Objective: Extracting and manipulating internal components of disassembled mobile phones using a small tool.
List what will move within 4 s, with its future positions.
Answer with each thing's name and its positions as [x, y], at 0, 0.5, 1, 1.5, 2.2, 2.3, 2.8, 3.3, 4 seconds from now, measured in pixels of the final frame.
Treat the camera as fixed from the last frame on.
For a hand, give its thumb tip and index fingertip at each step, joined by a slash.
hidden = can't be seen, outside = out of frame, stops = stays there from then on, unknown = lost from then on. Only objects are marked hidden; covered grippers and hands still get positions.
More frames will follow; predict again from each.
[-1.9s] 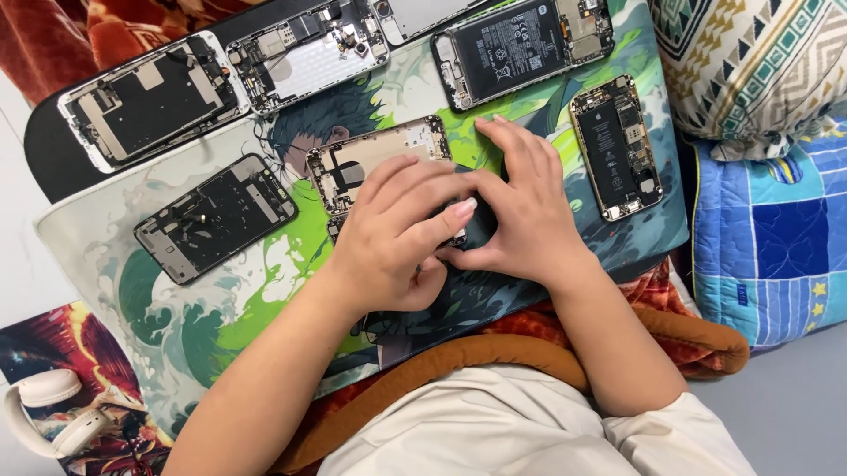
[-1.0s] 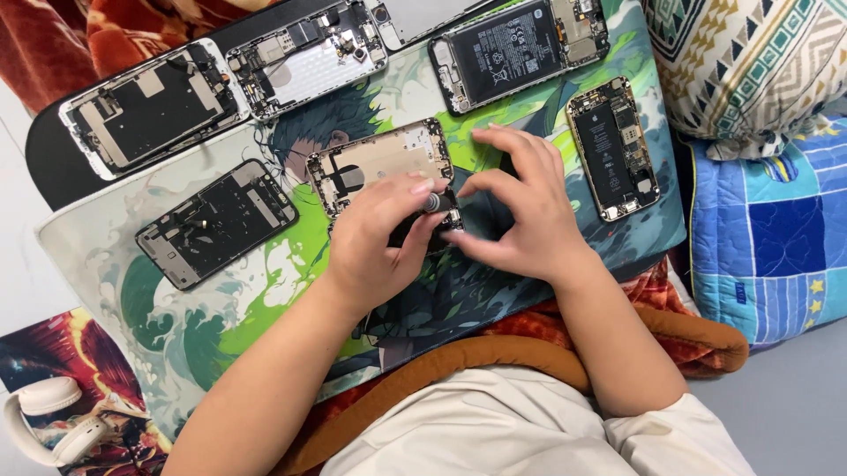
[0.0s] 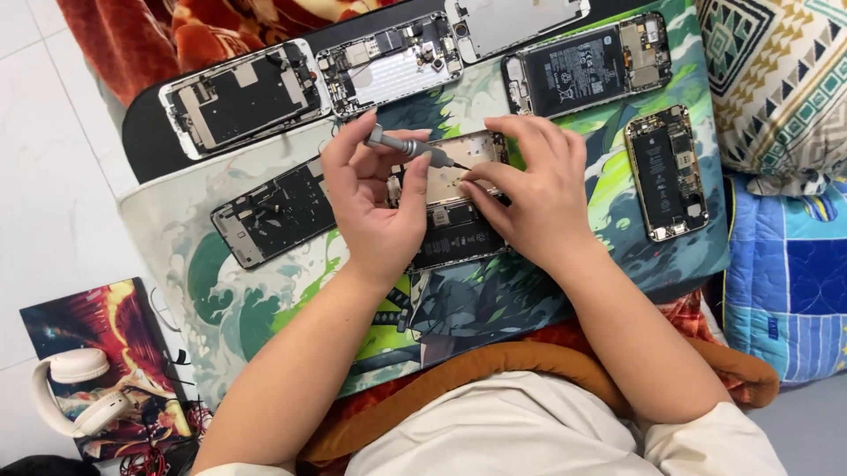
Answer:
small grey precision screwdriver: [416, 148] [447, 180] [505, 216] [508, 216] [520, 235] [519, 239] [512, 228] [495, 222] [387, 144]
left hand: [426, 155]/[368, 115] [463, 195]/[426, 155] [506, 225]/[517, 196] [512, 229]/[531, 205] [497, 250]/[552, 237] [494, 253]/[556, 238] [513, 237]/[538, 224] [497, 235]/[493, 195] [398, 156]/[332, 114]
right hand: [461, 176]/[474, 177] [503, 250]/[533, 211] [492, 253]/[526, 211] [492, 251]/[526, 210] [500, 242]/[528, 210] [501, 244]/[529, 208] [495, 246]/[526, 208] [508, 232]/[511, 230] [445, 180]/[451, 185]

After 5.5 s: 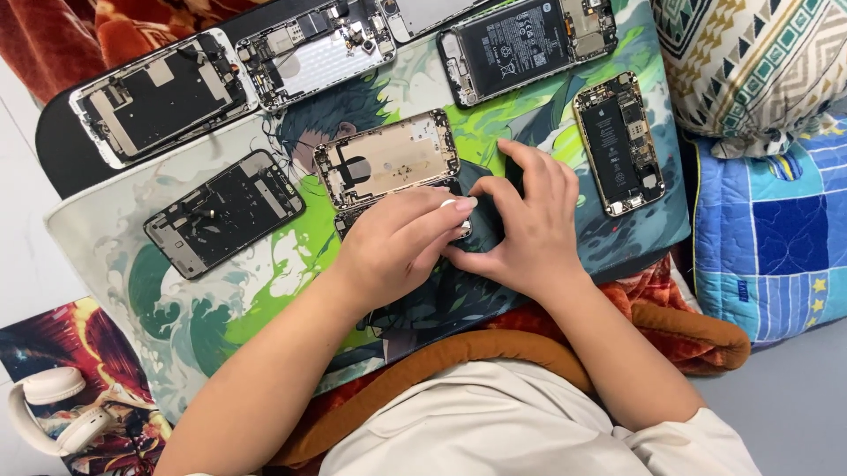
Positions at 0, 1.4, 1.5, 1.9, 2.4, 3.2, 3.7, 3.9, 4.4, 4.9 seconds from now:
small grey precision screwdriver: [453, 206] [444, 216] [446, 216] [364, 180] [318, 148] [455, 216] [455, 216] [457, 221] [464, 229] [461, 227]
left hand: [457, 223]/[471, 201] [449, 222]/[446, 202] [454, 223]/[449, 190] [383, 194]/[320, 164] [334, 158]/[249, 126] [464, 230]/[475, 212] [460, 228]/[475, 211] [462, 229]/[480, 217] [461, 231]/[492, 226] [455, 229]/[486, 221]
right hand: [445, 239]/[475, 193] [453, 240]/[475, 195] [456, 232]/[470, 205] [467, 202]/[460, 201] [393, 169]/[403, 164] [451, 229]/[476, 191] stops

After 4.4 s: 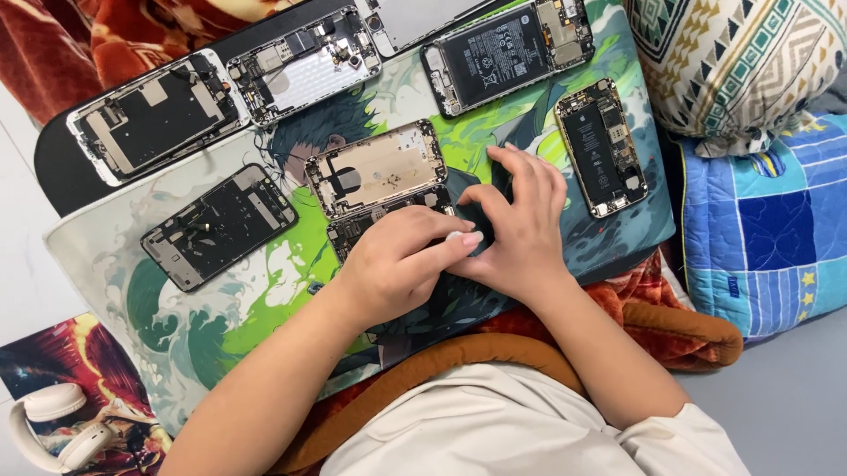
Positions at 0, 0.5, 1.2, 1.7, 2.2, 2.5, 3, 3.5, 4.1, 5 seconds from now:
small grey precision screwdriver: [455, 237] [451, 235] [462, 251] [462, 246] [464, 249] [437, 225] [435, 223] [439, 229] [446, 227] [466, 256]
left hand: [453, 238]/[482, 233] [447, 237]/[475, 228] [449, 255]/[487, 253] [435, 254]/[483, 257] [454, 253]/[491, 251] [437, 228]/[444, 200] [438, 228]/[430, 193] [446, 236]/[442, 203] [449, 235]/[453, 202] [446, 267]/[489, 266]
right hand: [439, 232]/[468, 203] [439, 237]/[467, 204] [448, 232]/[468, 200] [457, 232]/[464, 200] [451, 228]/[468, 199] [442, 240]/[465, 199] [451, 226]/[453, 226] [451, 229]/[456, 228] [439, 247]/[464, 201] [458, 270]/[455, 244]

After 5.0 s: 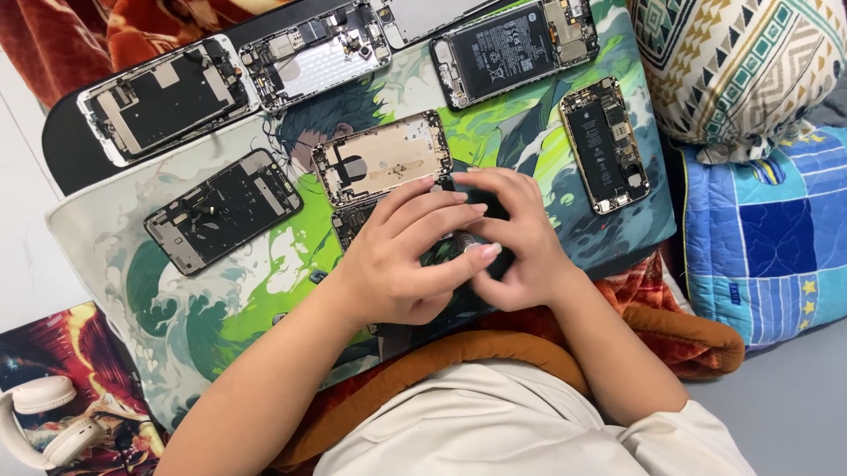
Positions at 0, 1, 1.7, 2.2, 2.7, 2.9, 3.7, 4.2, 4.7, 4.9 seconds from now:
small grey precision screwdriver: [468, 243] [462, 236] [463, 234] [335, 137] [364, 146] [371, 151] [363, 146] [331, 146] stops
left hand: [449, 254]/[491, 253] [439, 254]/[489, 250] [463, 242]/[493, 244] [356, 153]/[301, 103] [379, 165]/[345, 113] [379, 164]/[353, 115] [377, 161]/[341, 111] [355, 156]/[283, 104] stops
right hand: [459, 260]/[456, 235] [483, 262]/[454, 216] [508, 237]/[483, 224] [469, 245]/[471, 222] [448, 245]/[474, 226] [438, 240]/[467, 226] [441, 239]/[467, 221] [387, 178]/[394, 171] [386, 174]/[386, 173] [385, 175]/[386, 172]

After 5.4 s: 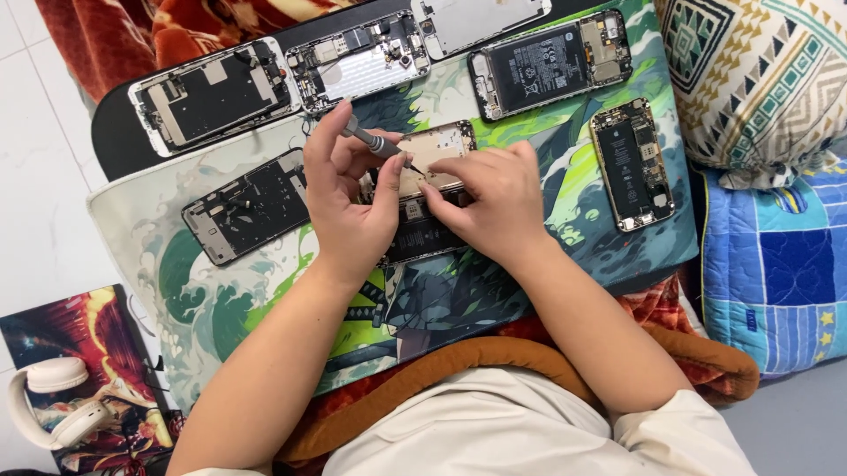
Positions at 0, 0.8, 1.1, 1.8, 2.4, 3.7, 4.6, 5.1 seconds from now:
small grey precision screwdriver: [380, 144] [484, 215] [489, 218] [489, 218] [488, 218] [494, 232] [496, 240] [494, 231]
left hand: [398, 156]/[338, 103] [486, 228]/[496, 195] [489, 230]/[503, 200] [487, 229]/[502, 201] [487, 228]/[503, 200] [461, 243]/[522, 238] [479, 262]/[521, 248] [482, 266]/[516, 241]
right hand: [424, 186]/[429, 169] [470, 247]/[500, 201] [467, 248]/[497, 203] [466, 248]/[495, 203] [466, 245]/[496, 202] [528, 257]/[501, 222] [515, 263]/[492, 234] [517, 250]/[497, 204]

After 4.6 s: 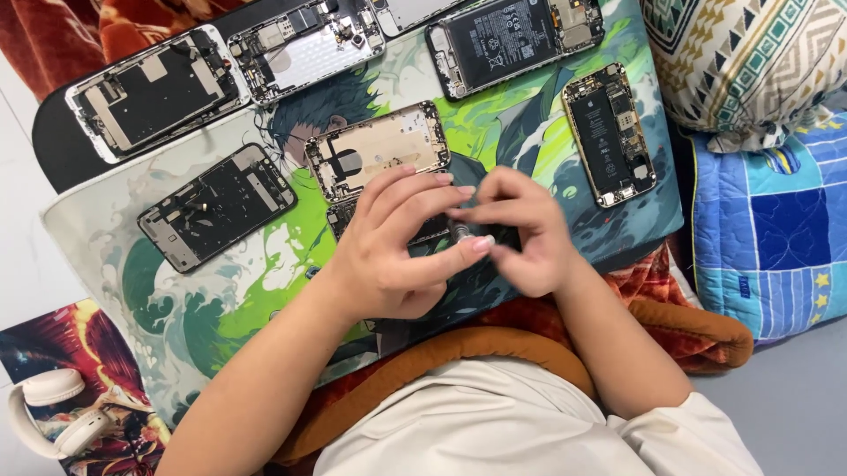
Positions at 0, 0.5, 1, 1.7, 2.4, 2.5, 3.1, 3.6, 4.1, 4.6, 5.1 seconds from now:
small grey precision screwdriver: [461, 233] [458, 223] [458, 229] [322, 139] [344, 147] [337, 147] [378, 170] [406, 194] [410, 196] [418, 183] [427, 178]
left hand: [447, 256]/[486, 239] [449, 261]/[480, 233] [446, 262]/[483, 238] [338, 144]/[282, 99] [365, 150]/[320, 109] [363, 155]/[300, 112] [395, 182]/[340, 133] [423, 202]/[402, 170] [421, 202]/[402, 169] [428, 190]/[407, 152] [438, 184]/[425, 145]
right hand: [488, 252]/[461, 223] [489, 239]/[463, 191] [501, 237]/[473, 224] [501, 204]/[481, 208] [497, 207]/[482, 209] [473, 211]/[472, 204] [435, 200]/[432, 196] [432, 201]/[432, 201] [430, 202]/[432, 197] [436, 235]/[469, 193] [436, 239]/[467, 196]

